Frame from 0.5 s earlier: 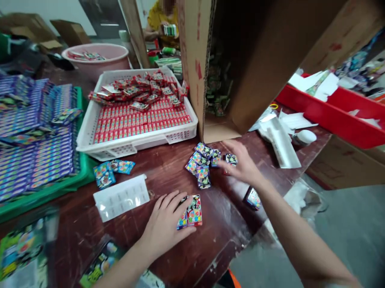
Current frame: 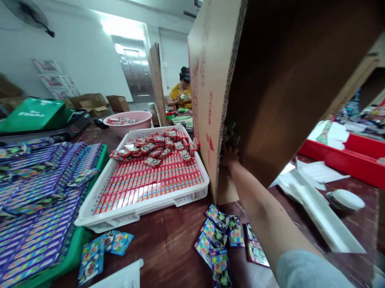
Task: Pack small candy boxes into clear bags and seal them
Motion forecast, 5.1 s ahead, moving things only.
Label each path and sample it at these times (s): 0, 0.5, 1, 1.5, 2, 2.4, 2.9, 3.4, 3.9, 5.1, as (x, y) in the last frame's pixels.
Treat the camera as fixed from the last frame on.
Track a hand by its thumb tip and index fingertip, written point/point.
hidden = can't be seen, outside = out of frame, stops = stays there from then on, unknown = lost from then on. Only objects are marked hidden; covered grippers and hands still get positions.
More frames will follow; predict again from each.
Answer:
green candy box: hidden (232, 165) (242, 180) outside outside outside outside outside outside hidden
right hand: (214, 157)/(224, 143) (236, 173)/(237, 166) (243, 188)/(247, 178) outside outside outside outside outside outside outside

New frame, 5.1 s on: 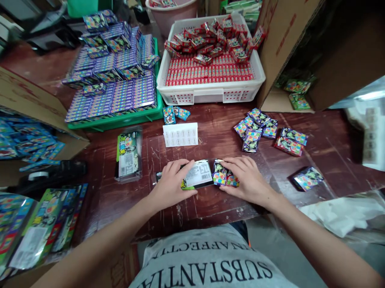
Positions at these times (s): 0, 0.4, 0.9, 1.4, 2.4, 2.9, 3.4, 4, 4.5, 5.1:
red candy box: (232, 178) (231, 178) (224, 179) hidden hidden hidden hidden hidden hidden hidden
green candy box: hidden (249, 177) (249, 177) (235, 185) hidden hidden hidden hidden hidden hidden
clear bag with green printed card: (188, 176) (192, 179) (197, 180) (202, 183) (203, 160) (192, 188) (189, 185) (187, 185) (186, 185) (187, 181)
left hand: (194, 191)/(197, 162) (195, 195)/(202, 167) (200, 195)/(207, 169) (205, 199)/(211, 172) (209, 179)/(187, 149) (188, 174)/(189, 162) (180, 160)/(183, 154) (182, 157)/(183, 160) (180, 160)/(182, 161) (171, 131)/(170, 127)
right hand: (223, 184)/(219, 162) (236, 200)/(231, 160) (247, 198)/(242, 161) (234, 200)/(230, 180) (215, 166)/(217, 142) (203, 167)/(199, 162) (198, 165)/(196, 162) (193, 156)/(196, 160) (193, 153)/(192, 152) (192, 128)/(196, 130)

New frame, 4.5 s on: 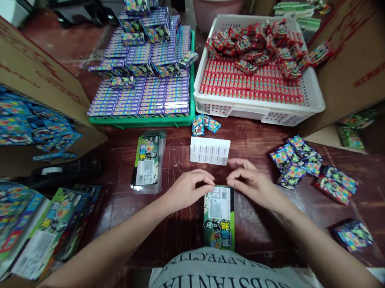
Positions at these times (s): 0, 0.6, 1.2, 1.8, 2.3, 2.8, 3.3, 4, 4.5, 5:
clear bag with green printed card: (218, 217) (218, 211) (218, 211) (218, 211) (221, 221) (223, 224) (226, 174) (231, 229) (232, 190) (246, 209)
white sticker sheet: (210, 150) (216, 154) (217, 156) (216, 148) (211, 143) stops
left hand: (214, 186)/(216, 186) (210, 150)/(206, 142) (207, 147)/(205, 151) (210, 152)/(200, 139) (217, 189)/(219, 188) (221, 194)/(222, 193) (202, 181)/(187, 156) (229, 204)/(225, 193) unknown
right hand: (231, 180)/(228, 177) (234, 151)/(236, 153) (245, 145)/(237, 147) (247, 147)/(249, 129) (229, 191)/(221, 168) (228, 191)/(222, 169) (267, 198)/(290, 177) (251, 207)/(263, 180) (251, 199)/(260, 170) (259, 198)/(269, 170)

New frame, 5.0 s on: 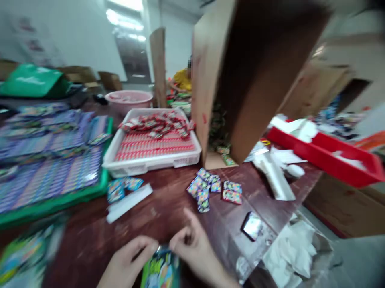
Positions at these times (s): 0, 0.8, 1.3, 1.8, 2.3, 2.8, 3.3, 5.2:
clear bag with green printed card: (161, 270) outside outside hidden hidden hidden hidden hidden
clear bag with green printed card: (27, 260) (27, 260) (27, 260) (27, 260) outside outside outside (115, 285)
left hand: (158, 245)/(156, 256) outside outside unknown
right hand: (169, 246)/(183, 211) outside outside unknown

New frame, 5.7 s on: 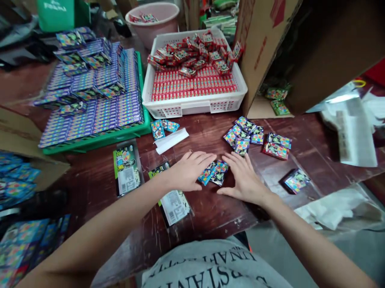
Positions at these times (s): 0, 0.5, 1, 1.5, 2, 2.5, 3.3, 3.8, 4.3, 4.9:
blue candy box: (207, 173) (214, 171) (211, 170) (217, 179) (211, 172) (205, 166) (206, 179) (210, 183) (207, 183) (203, 184)
purple candy box: (220, 173) (233, 174) (240, 173) (231, 175) (225, 179) (223, 179) (220, 179) (221, 180) (219, 179) (217, 180)
red candy box: (276, 151) (276, 151) (276, 151) (272, 147) (249, 167) (249, 167) (233, 179) stops
green candy box: (280, 108) (280, 108) (280, 108) (280, 108) (280, 108) (281, 133) (245, 183) (249, 179) (250, 182) (246, 184)
left hand: (201, 187)/(216, 159) (216, 183)/(214, 156) (210, 178)/(218, 170) (228, 193)/(235, 171) (233, 192)/(235, 166) (238, 186)/(234, 178) (197, 203)/(206, 161) (218, 194)/(219, 164) (223, 195)/(222, 167) (157, 202)/(187, 193)
right hand: (220, 190)/(223, 159) (234, 185)/(236, 160) (245, 170)/(245, 164) (272, 152)/(275, 143) (271, 138)/(273, 137) (288, 137)/(285, 124) (234, 199)/(234, 162) (247, 194)/(249, 161) (256, 168)/(257, 164) (252, 198)/(246, 175)

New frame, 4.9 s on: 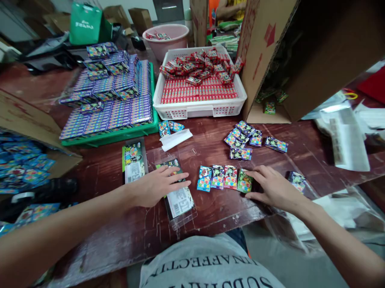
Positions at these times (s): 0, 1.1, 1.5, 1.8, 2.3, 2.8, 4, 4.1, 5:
clear bag with green printed card: (175, 189) (168, 200) (175, 195) (176, 193) (180, 191) (184, 190) (194, 201) (191, 199) (176, 197)
blue candy box: (205, 178) (195, 196) hidden hidden hidden hidden hidden hidden hidden
purple candy box: (218, 177) (205, 195) (208, 191) (206, 190) (206, 186) hidden hidden hidden hidden
red candy box: (231, 177) (224, 185) (221, 189) (216, 188) (218, 185) (210, 188) hidden hidden hidden
green candy box: (244, 181) (229, 183) (228, 183) (228, 183) (227, 183) (218, 185) hidden hidden hidden
left hand: (161, 192)/(189, 185) (176, 218)/(176, 185) (181, 215)/(181, 183) (184, 213)/(183, 181) (184, 209)/(184, 180) (189, 208)/(188, 178) (196, 187)/(194, 175) (191, 182)/(190, 176) (184, 174)/(184, 174)
right hand: (250, 194)/(245, 173) (200, 213)/(191, 182) (214, 202)/(202, 181) (210, 204)/(200, 180) (223, 199)/(212, 174) (217, 205)/(205, 175) (212, 181)/(205, 178) (209, 182)/(204, 171) (194, 171)/(197, 173)

